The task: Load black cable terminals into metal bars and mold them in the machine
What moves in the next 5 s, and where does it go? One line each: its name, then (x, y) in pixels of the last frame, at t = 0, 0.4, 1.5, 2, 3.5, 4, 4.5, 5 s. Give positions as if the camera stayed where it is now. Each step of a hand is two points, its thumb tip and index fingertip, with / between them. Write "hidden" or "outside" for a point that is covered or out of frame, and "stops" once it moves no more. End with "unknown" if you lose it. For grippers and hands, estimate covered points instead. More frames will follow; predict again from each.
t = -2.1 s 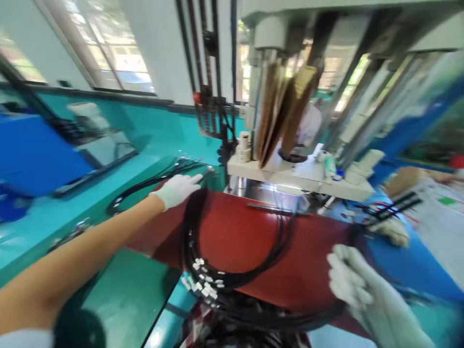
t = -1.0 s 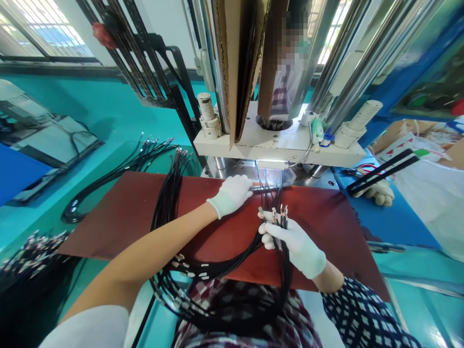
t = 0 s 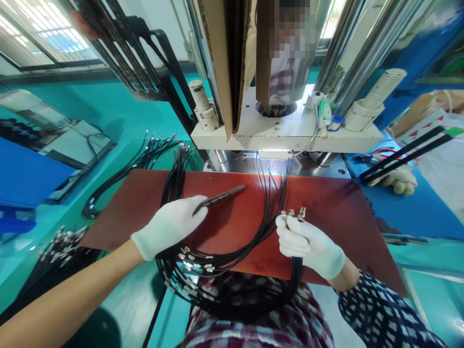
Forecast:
slotted metal bar: (219, 198) (253, 199) (263, 197) (264, 197) (266, 194) (275, 199) (261, 194) (262, 198)
bundle of black cables with metal terminals: (260, 305) (249, 301) (249, 295) (249, 292) (243, 286) (244, 290) (245, 287) (251, 287)
left hand: (202, 207)/(199, 213) (250, 194)/(248, 217) (253, 201)/(249, 217) (253, 201)/(249, 218) (250, 202)/(248, 217) (257, 211)/(249, 221) (247, 200)/(246, 214) (249, 204)/(248, 219)
right hand: (286, 219)/(278, 229) (248, 226)/(251, 236) (262, 236)/(267, 233) (261, 231)/(259, 233) (252, 225)/(252, 225) (252, 222)/(255, 229) (266, 219)/(263, 218) (283, 239)/(282, 227)

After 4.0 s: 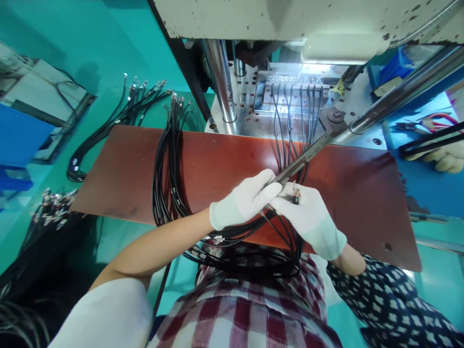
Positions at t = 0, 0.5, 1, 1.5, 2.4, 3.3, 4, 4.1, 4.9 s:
slotted metal bar: (291, 170) (277, 163) (278, 168) (299, 167) (284, 167) (289, 171) (282, 168) (282, 168) (284, 175)
bundle of black cables with metal terminals: (265, 268) (266, 266) (270, 263) (277, 272) (270, 256) (270, 261) stops
left hand: (282, 184)/(268, 194) (271, 170)/(266, 186) (273, 175)/(267, 192) (293, 171)/(279, 192) (277, 169)/(274, 189) (283, 177)/(274, 193) (277, 172)/(269, 189) (277, 173)/(269, 189) (281, 176)/(272, 193)
right hand: (272, 196)/(275, 203) (290, 193)/(285, 192) (306, 216)/(303, 202) (387, 145)/(359, 172) (287, 182)/(284, 199) (283, 188)/(290, 207) (305, 196)/(307, 194) (310, 196)/(309, 197) (300, 184)/(305, 198)

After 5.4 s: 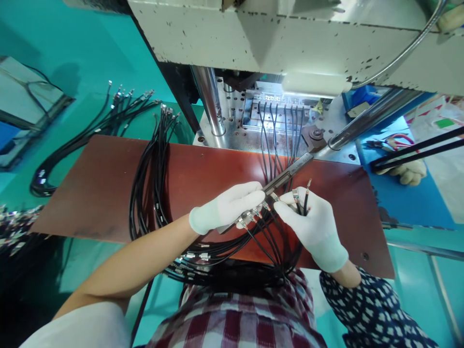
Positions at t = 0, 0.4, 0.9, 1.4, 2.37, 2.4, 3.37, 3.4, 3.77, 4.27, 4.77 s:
slotted metal bar: (268, 189) (269, 191) (268, 189) (269, 192) (267, 192) (267, 192) (268, 195) (267, 195) (264, 187) (264, 199) (266, 195)
bundle of black cables with metal terminals: (257, 276) (256, 276) (260, 277) (259, 277) (262, 276) (262, 277) (262, 284) (262, 285) (261, 322) (262, 283) (257, 276)
left hand: (265, 193)/(257, 208) (269, 200)/(256, 210) (266, 195)/(256, 209) (266, 197)/(257, 211) (266, 197)/(256, 210) (266, 198)/(256, 210) (266, 200)/(255, 211) (266, 200)/(255, 211) (252, 192)/(261, 202) (260, 206)/(251, 217) (263, 207)/(249, 211)
right hand: (279, 202)/(283, 209) (278, 202)/(282, 212) (307, 196)/(295, 209) (285, 196)/(284, 199) (312, 198)/(300, 205) (306, 197)/(297, 207) unknown

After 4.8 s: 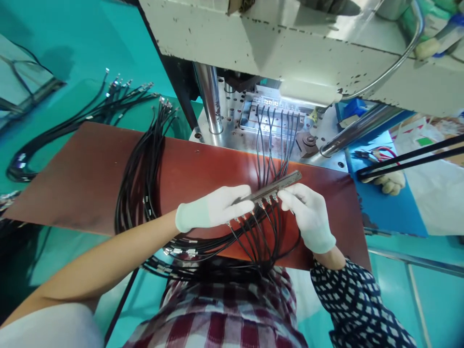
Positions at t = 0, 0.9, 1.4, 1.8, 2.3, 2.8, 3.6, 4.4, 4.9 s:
slotted metal bar: (257, 194) (253, 194) (250, 194) (248, 194) (243, 194) (240, 194) (235, 192) (244, 196) (304, 209)
bundle of black cables with metal terminals: (243, 272) (241, 271) (241, 270) (241, 271) (239, 270) (239, 270) (235, 272) (237, 276) (257, 273)
left hand: (254, 205)/(240, 209) (251, 202)/(238, 210) (250, 202)/(238, 210) (250, 201)/(238, 210) (251, 199)/(237, 209) (248, 198)/(236, 209) (247, 200)/(234, 208) (250, 199)/(238, 210) (271, 128)/(271, 139)
right hand: (281, 192)/(285, 207) (281, 198)/(283, 194) (266, 203)/(267, 210) (272, 200)/(274, 204) (253, 212)/(257, 217) (247, 217)/(251, 217) (241, 218)/(245, 228) (280, 190)/(270, 182) (345, 217)/(330, 208)

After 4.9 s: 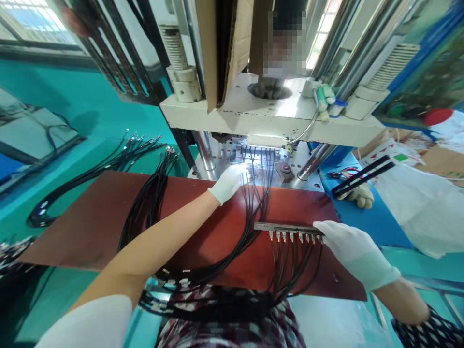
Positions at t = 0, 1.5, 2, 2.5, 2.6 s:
slotted metal bar: (289, 228) (262, 220) stops
bundle of black cables with metal terminals: (254, 308) (276, 254) stops
bundle of black cables with white labels: (221, 264) (246, 247) (239, 243) (233, 240) (236, 237)
left hand: (250, 163)/(251, 171) (265, 165)/(258, 176) unknown

